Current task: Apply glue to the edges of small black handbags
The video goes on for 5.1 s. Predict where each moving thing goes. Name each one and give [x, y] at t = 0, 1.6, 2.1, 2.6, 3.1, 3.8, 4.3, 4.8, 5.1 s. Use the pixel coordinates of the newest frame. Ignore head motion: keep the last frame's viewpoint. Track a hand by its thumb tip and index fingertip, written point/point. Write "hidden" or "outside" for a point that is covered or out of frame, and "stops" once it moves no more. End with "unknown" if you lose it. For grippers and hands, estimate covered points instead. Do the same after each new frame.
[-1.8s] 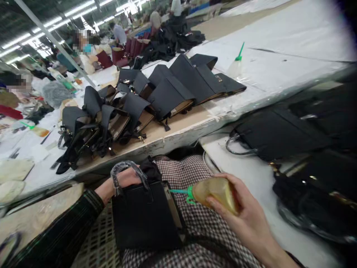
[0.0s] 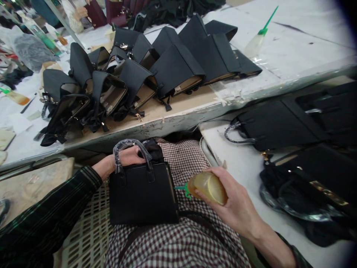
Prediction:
small black handbag with plastic-wrapped handles: [143, 192] [143, 196] [143, 197] [139, 202] [141, 197] [142, 191] [144, 193] [144, 195] [145, 199]
amber glue squeeze bottle with green nozzle: [206, 188] [206, 189] [207, 199] [204, 192] [225, 178] [195, 163] [199, 168] [202, 173] [199, 178]
left hand: [151, 164]/[145, 164] [150, 167]/[147, 168] [149, 166]/[145, 167] [136, 200]/[139, 194] unknown
right hand: [198, 191]/[204, 174] [195, 190]/[202, 174] [198, 201]/[202, 185] [197, 192]/[202, 179] [223, 173]/[226, 166] [188, 163]/[196, 152] [192, 168]/[199, 158] [196, 171]/[202, 162] [193, 175]/[197, 168]

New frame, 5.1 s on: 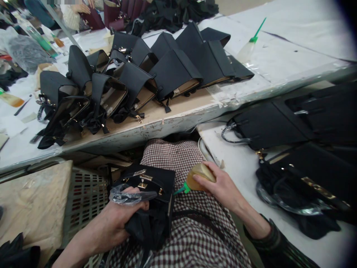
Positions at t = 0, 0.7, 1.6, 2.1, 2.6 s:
amber glue squeeze bottle with green nozzle: [200, 177] [206, 200] [209, 183] [207, 187] [212, 205]
right hand: [194, 174]/[197, 168] [203, 193]/[199, 191] [206, 178]/[210, 175] [203, 180]/[203, 178] [209, 197]/[204, 196]

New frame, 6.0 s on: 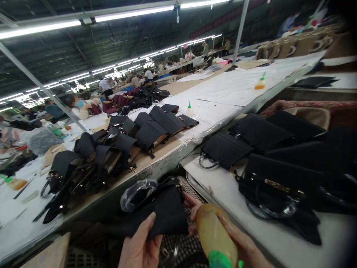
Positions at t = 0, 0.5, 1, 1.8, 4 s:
small black handbag with plastic-wrapped handles: [157, 211] [139, 226] [141, 206] [146, 212] [140, 221]
amber glue squeeze bottle with green nozzle: [215, 237] [178, 218] [166, 203] [171, 203] [188, 178]
left hand: [153, 217]/[149, 208] [140, 230]/[136, 222] [138, 211]/[138, 213] [153, 213]/[156, 204] [127, 205]/[127, 201]
right hand: [215, 213]/[194, 205] [177, 203]/[168, 214] [166, 190]/[158, 200] [171, 189]/[160, 203] [187, 169]/[184, 172]

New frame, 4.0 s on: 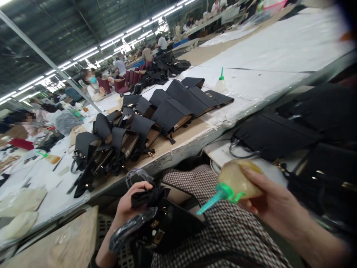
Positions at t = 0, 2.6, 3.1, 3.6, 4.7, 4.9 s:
small black handbag with plastic-wrapped handles: [166, 220] hidden [119, 264] [155, 244] stops
amber glue squeeze bottle with green nozzle: [240, 181] hidden hidden [205, 197] [202, 210] [204, 212]

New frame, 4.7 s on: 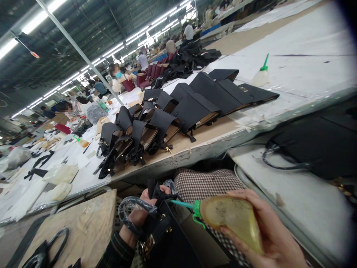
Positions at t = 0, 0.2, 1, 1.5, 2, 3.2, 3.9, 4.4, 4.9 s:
small black handbag with plastic-wrapped handles: [170, 238] [172, 239] [174, 236] [178, 235] [180, 230] [185, 234] [185, 237] [186, 238] [185, 236]
amber glue squeeze bottle with green nozzle: [230, 220] [233, 223] [228, 212] [261, 211] [244, 196] [246, 216] [238, 200] [246, 219] [250, 221]
left hand: [166, 197]/[168, 194] [168, 198]/[169, 194] [170, 197]/[170, 193] [169, 190]/[171, 188] [185, 192]/[189, 186] [189, 195]/[190, 188] [188, 197]/[190, 190] [189, 197]/[190, 191] [187, 196]/[187, 190]
right hand: [226, 224]/[231, 197] [227, 229]/[237, 199] [222, 216]/[230, 191] [255, 212]/[260, 190] [237, 196]/[242, 180] [236, 216]/[236, 201] [230, 203]/[232, 186] [235, 220]/[235, 202] [241, 218]/[242, 208]

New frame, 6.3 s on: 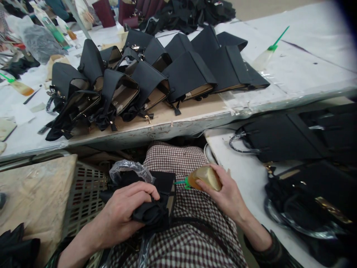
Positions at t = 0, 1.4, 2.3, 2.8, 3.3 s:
small black handbag with plastic-wrapped handles: [146, 197] [148, 204] [150, 204] [150, 203] [151, 201]
amber glue squeeze bottle with green nozzle: [204, 179] [203, 188] [208, 198] [213, 207] [207, 195]
left hand: [145, 209]/[154, 209] [142, 225]/[158, 227] [146, 219]/[159, 224] [146, 217]/[156, 224] [147, 213]/[157, 219]
right hand: [199, 179]/[204, 168] [199, 183]/[200, 181] [204, 191]/[201, 191] [209, 200]/[206, 198] [203, 191]/[207, 184]

